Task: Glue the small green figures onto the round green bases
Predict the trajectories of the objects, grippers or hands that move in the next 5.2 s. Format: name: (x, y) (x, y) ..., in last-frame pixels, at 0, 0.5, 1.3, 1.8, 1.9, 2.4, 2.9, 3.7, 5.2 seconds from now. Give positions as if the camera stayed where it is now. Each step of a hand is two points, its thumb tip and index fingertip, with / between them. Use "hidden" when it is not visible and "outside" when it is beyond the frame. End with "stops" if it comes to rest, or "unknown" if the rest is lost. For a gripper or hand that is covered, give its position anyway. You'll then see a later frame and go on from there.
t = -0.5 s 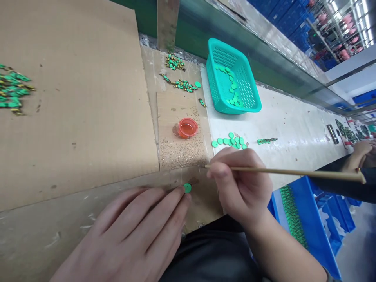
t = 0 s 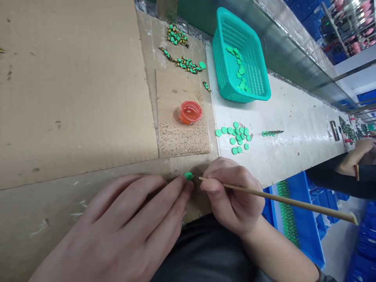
wooden-handled glue brush: (275, 198) (279, 198) (281, 191) (273, 49) (245, 62) (245, 62) (314, 150) (266, 181) (255, 165)
right hand: (200, 183)/(207, 197) (202, 183)/(209, 194) (209, 182)/(213, 191) (201, 71)/(211, 100) (191, 77)/(204, 105) (193, 80)/(206, 110) (224, 149)/(223, 161) (199, 182)/(208, 192) (209, 174)/(211, 178)

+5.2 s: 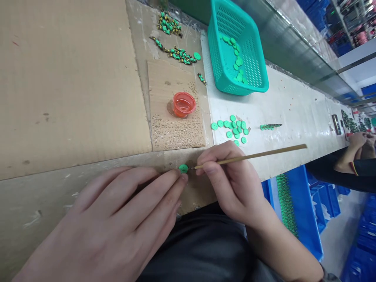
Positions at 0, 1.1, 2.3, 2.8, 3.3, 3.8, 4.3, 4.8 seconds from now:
wooden-handled glue brush: (248, 157) (240, 222) (301, 240) (316, 276) (245, 196) (267, 175) (248, 164) (241, 163)
round green base: (183, 168) (194, 186) (188, 182) (188, 182) (188, 182) (190, 179) stops
small green and gold figure: hidden hidden hidden hidden (187, 188) (195, 182) (196, 179) (200, 180)
left hand: (165, 216)/(186, 187) (175, 204)/(186, 194) unknown
right hand: (202, 166)/(204, 171) (210, 200)/(198, 199) (271, 210)/(252, 225) unknown

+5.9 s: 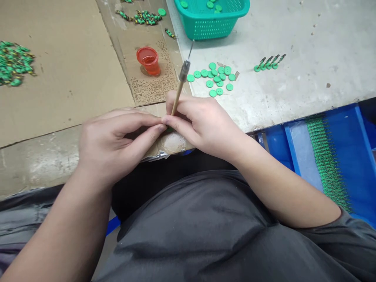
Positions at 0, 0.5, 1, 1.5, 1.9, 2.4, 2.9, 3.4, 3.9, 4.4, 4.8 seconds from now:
wooden-handled glue brush: (182, 85) (177, 82) (191, 100) (185, 101) (163, 98) (235, 106) (237, 113) outside outside outside outside
round green base: hidden (169, 127) (168, 130) (163, 132) (158, 135) (148, 141) (171, 124) (269, 64) (253, 62) (254, 61) (252, 64)
small green and gold figure: hidden hidden (167, 127) (159, 127) (150, 127) (133, 127) (158, 98) (272, 54) (255, 56) (259, 57) (256, 60)
left hand: (163, 125)/(166, 125) (163, 124)/(167, 125) (164, 125)/(167, 126) (163, 126)/(166, 128) (161, 125)/(165, 129) (137, 113)/(142, 125) unknown
right hand: (155, 117)/(167, 128) (160, 113)/(167, 123) (160, 121)/(168, 132) (157, 124)/(163, 132) (152, 119)/(160, 131) (199, 117)/(204, 130) (203, 120)/(202, 133) outside outside outside outside

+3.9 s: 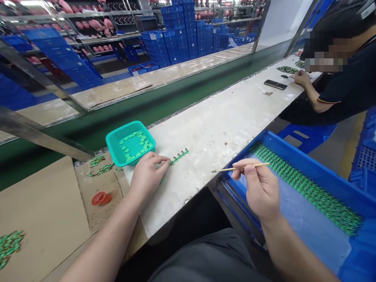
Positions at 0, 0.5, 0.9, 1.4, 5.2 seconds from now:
wooden-handled glue brush: (241, 168) (234, 170) (233, 173) (233, 173) (87, 185)
left hand: (167, 161)/(169, 162) (167, 165)/(166, 161) (170, 160)/(171, 163) (159, 163)/(162, 163) unknown
right hand: (247, 163)/(233, 167) (231, 164)/(230, 177) (230, 166)/(229, 178) (233, 164)/(227, 176) (81, 203)/(89, 208)

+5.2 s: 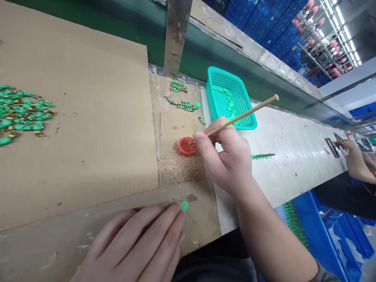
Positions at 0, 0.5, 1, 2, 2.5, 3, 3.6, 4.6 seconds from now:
wooden-handled glue brush: (235, 120) (228, 121) (269, 138) (260, 236) (263, 229) (250, 131) (233, 128) (261, 235)
right hand: (196, 132)/(202, 147) (193, 134)/(198, 148) (205, 144)/(209, 162) (197, 217)/(199, 229) (199, 217)/(200, 224) (201, 140)/(202, 150) (195, 138)/(197, 149) (201, 215)/(199, 222)

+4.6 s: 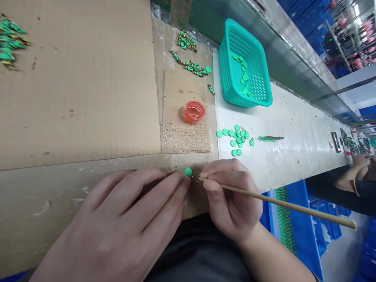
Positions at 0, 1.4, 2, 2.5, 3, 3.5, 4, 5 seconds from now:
wooden-handled glue brush: (274, 201) (281, 182) (226, 207) (249, 237) (253, 236) (253, 239) (249, 235) (264, 280)
round green base: (188, 172) hidden (192, 177) (194, 194) stops
right hand: (205, 182)/(203, 186) (224, 173)/(220, 177) (206, 187)/(199, 196) (222, 208)/(211, 215) (230, 213)/(216, 214) (228, 215)/(220, 224) (223, 215)/(218, 224) outside

